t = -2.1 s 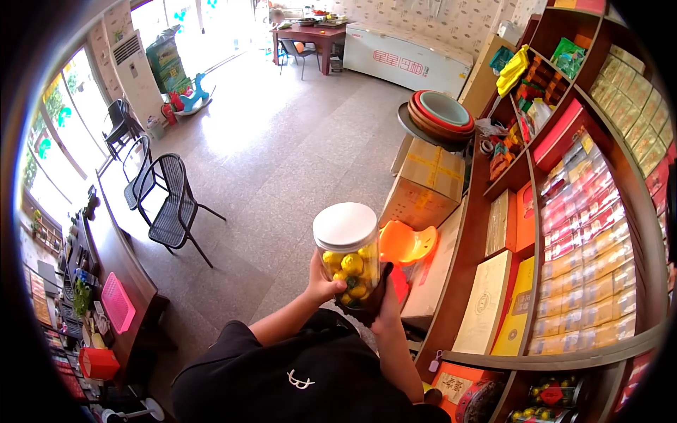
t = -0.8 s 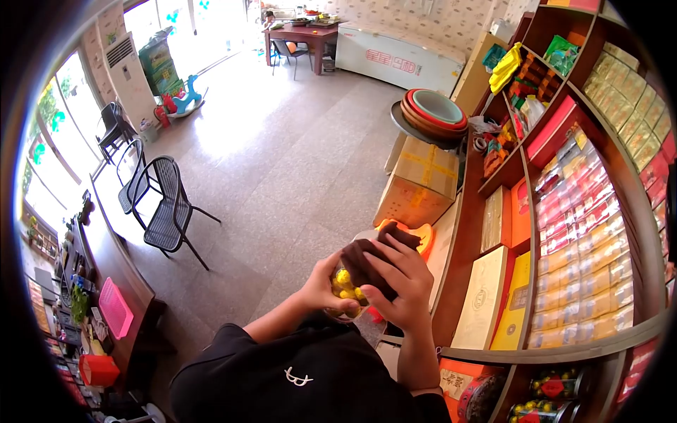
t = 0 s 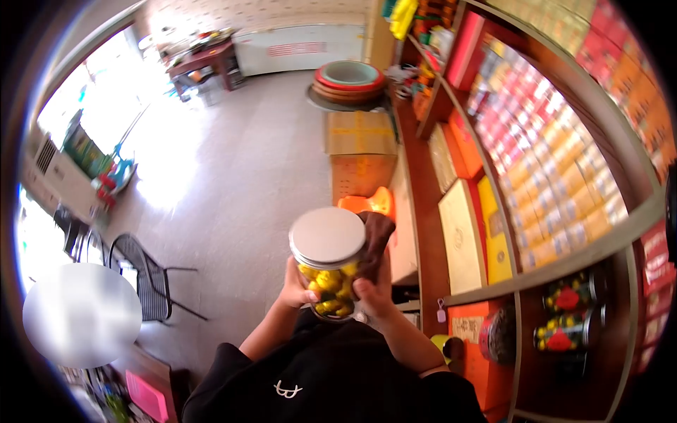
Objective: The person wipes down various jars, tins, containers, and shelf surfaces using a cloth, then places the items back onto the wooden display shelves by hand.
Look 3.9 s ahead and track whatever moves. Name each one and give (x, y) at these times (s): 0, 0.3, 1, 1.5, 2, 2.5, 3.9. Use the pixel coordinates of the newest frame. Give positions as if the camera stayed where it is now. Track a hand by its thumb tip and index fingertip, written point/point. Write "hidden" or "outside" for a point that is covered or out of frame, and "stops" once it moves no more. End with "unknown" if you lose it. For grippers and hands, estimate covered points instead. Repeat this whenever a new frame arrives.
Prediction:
clear jar of yellow balls with silver lid: (329, 262) (396, 237) (467, 312) (455, 286) stops
clear jar of yellow balls with silver lid: (566, 334) (566, 334) (566, 334) (566, 334) (566, 334) (566, 334) (526, 340)
dark brown cloth: (374, 241) (407, 274) (426, 340) (450, 340) (462, 349) (546, 373) (529, 370)
left hand: (317, 295)/(326, 239) (383, 273)/(380, 228) (436, 330)/(467, 290) (443, 299)/(452, 273) (444, 298)/(453, 270) (546, 336)/(561, 322) (523, 365)/(548, 327)
right hand: (353, 284)/(360, 231) (379, 296)/(409, 271) (460, 321)/(448, 313) (456, 337)/(451, 331) (455, 350)/(467, 350) (543, 385)/(554, 380) (515, 375)/(540, 365)

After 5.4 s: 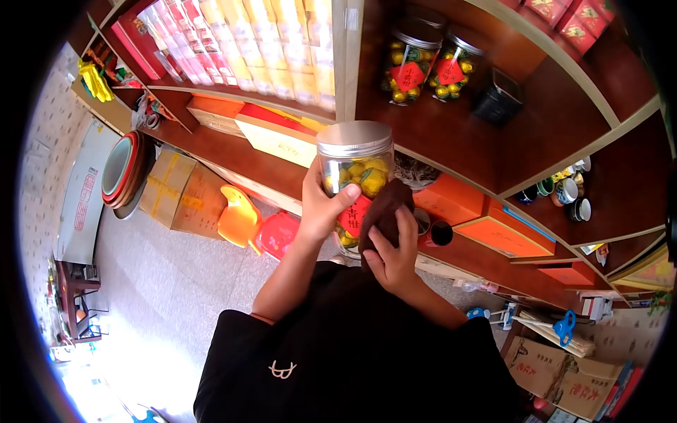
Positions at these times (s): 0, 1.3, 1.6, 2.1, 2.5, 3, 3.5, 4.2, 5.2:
clear jar of yellow balls with silver lid: (357, 185) (277, 215) (280, 212) (262, 189) (288, 178) (299, 171) stops
clear jar of yellow balls with silver lid: (410, 63) (410, 63) (410, 63) (410, 63) (410, 63) (410, 63) (410, 63) (453, 80) (453, 196)
dark brown cloth: (385, 215) (315, 258) (317, 203) (302, 200) (352, 202) (397, 188) (435, 174) (486, 153) (535, 191)
left hand: (357, 186)/(346, 148) (283, 243)/(256, 207) (299, 232)/(262, 204) (258, 188)/(247, 183) (296, 188)/(274, 168) (305, 185)/(283, 162) (426, 111)/(425, 73) (458, 103)/(445, 48) (477, 228)/(489, 140)
right hand: (365, 250)/(364, 226) (323, 215)/(308, 224) (315, 218)/(313, 209) (314, 232)/(299, 222) (363, 197)/(364, 189) (397, 196)/(411, 180) (463, 176)/(448, 155) (505, 157)/(496, 136) (553, 212)/(525, 162)

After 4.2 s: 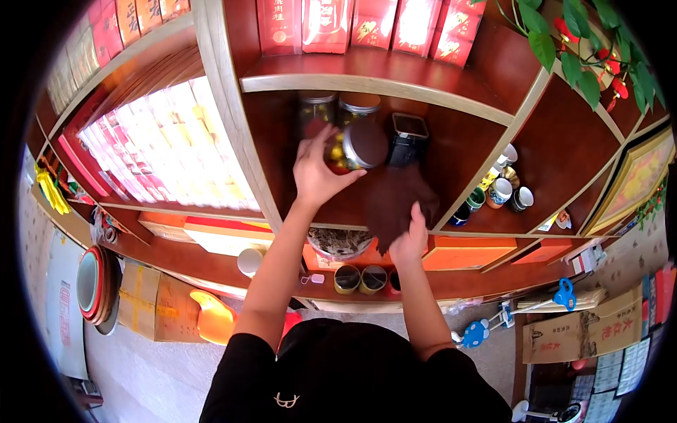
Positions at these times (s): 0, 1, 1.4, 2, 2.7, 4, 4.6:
clear jar of yellow balls with silver lid: (353, 147) (378, 256) (368, 256) (365, 232) (380, 254) (367, 273) (366, 300)
dark brown cloth: (399, 204) (431, 235) (375, 265) (396, 265) (410, 306) (405, 247) (370, 260)
left hand: (359, 171)/(333, 126) (395, 282)/(386, 201) (367, 240)/(367, 221) (371, 243)/(354, 218) (369, 263)/(377, 216) (364, 309)/(363, 250) (362, 311)/(343, 259)
right hand: (416, 201)/(404, 184) (455, 244)/(414, 215) (371, 311)/(353, 273) (361, 296)/(363, 269) (401, 259)/(377, 262) (415, 254)/(380, 242) (384, 267)/(351, 268)

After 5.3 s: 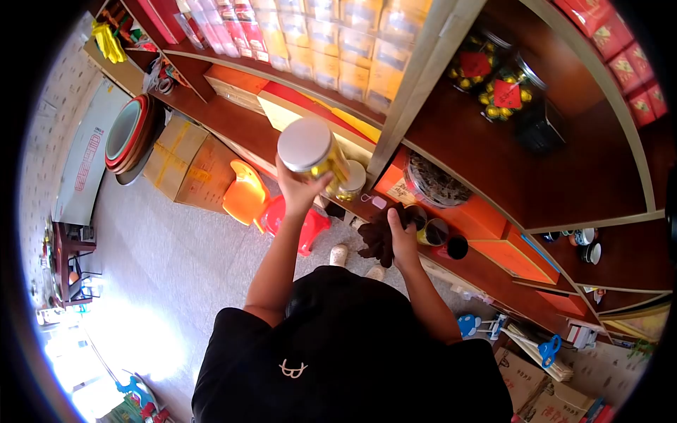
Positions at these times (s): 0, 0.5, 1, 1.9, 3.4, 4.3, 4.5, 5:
clear jar of yellow balls with silver lid: (314, 157) (324, 139) stops
clear jar of yellow balls with silver lid: (510, 90) (510, 90) (510, 90) (510, 90) (464, 280) (480, 232) (471, 204) (470, 226)
dark brown cloth: (382, 235) (384, 234) (413, 224) (516, 244) (508, 321) (489, 289) (499, 267) (510, 286)
left hand: (331, 174)/(296, 146) (341, 156)/(307, 127) (342, 166)/(296, 141) (555, 129)/(548, 96) (480, 327)/(527, 218) (508, 289)/(503, 178) (507, 269)/(470, 192) (495, 278)/(487, 203)
right hand: (391, 209)/(384, 211) (396, 215)/(392, 213) (428, 212)/(423, 202) (529, 259)/(530, 229) (494, 343)/(498, 311) (512, 265)/(497, 236) (495, 273)/(502, 242) (500, 281)/(540, 257)

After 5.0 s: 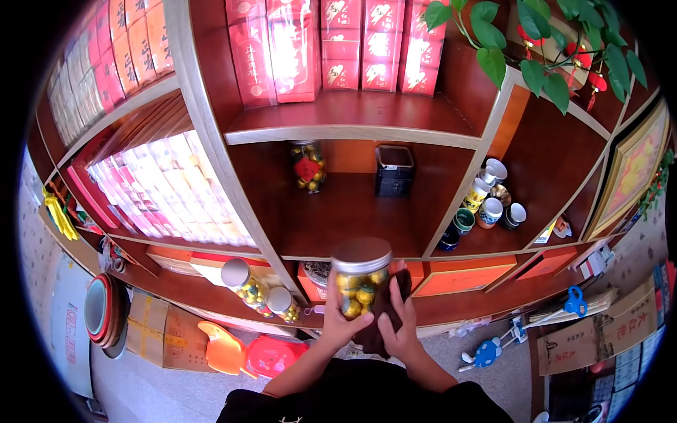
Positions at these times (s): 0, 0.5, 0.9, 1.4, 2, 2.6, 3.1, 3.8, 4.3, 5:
clear jar of yellow balls with silver lid: (361, 288) (363, 309) (354, 293) (380, 347) (370, 292) (427, 321) (459, 316) (442, 300) (423, 297) (423, 297)
clear jar of yellow balls with silver lid: (308, 166) (308, 166) (308, 166) (308, 166) (308, 166) (308, 166) (308, 166) (308, 166) (308, 166) (323, 162)
dark brown cloth: (385, 312) (386, 297) (370, 316) (424, 304) (395, 317) (423, 355) (459, 340) (466, 319) (409, 290) (401, 278)
left hand: (370, 314)/(339, 267) (370, 324)/(345, 276) (356, 311)/(333, 272) (359, 356)/(385, 316) (383, 318)/(341, 270) (420, 348)/(419, 296) (451, 336)/(461, 301) (443, 314)/(440, 294) (350, 211)/(340, 191) (338, 172)/(305, 157)
right hand: (378, 313)/(391, 276) (392, 289)/(416, 252) (359, 332)/(360, 296) (452, 292)/(424, 309) (387, 316)/(391, 296) (428, 310)/(408, 308) (473, 334)/(466, 327) (485, 314)/(474, 305) (418, 278)/(405, 280) (408, 278)/(405, 271)

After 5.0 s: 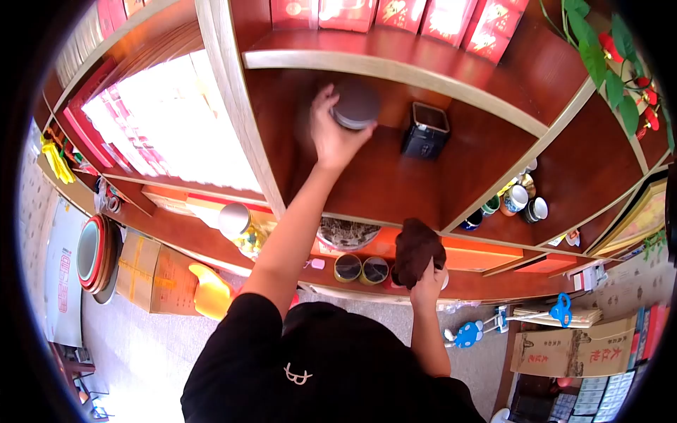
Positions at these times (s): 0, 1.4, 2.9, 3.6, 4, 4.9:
clear jar of yellow balls with silver lid: (352, 108) (378, 259) (350, 304) (363, 232) (352, 260) (418, 282)
dark brown cloth: (418, 252) (417, 255) (405, 259) (394, 269) (395, 289) (447, 323)
left hand: (371, 122)/(337, 97) (392, 281)/(369, 206) (340, 264)/(386, 254) (381, 268)/(338, 202) (379, 307)/(372, 251) (429, 303)/(448, 263)
right hand: (426, 253)/(423, 244) (410, 266)/(415, 232) (423, 283)/(389, 255) (387, 272)/(390, 250) (416, 273)/(381, 260) (459, 312)/(454, 310)

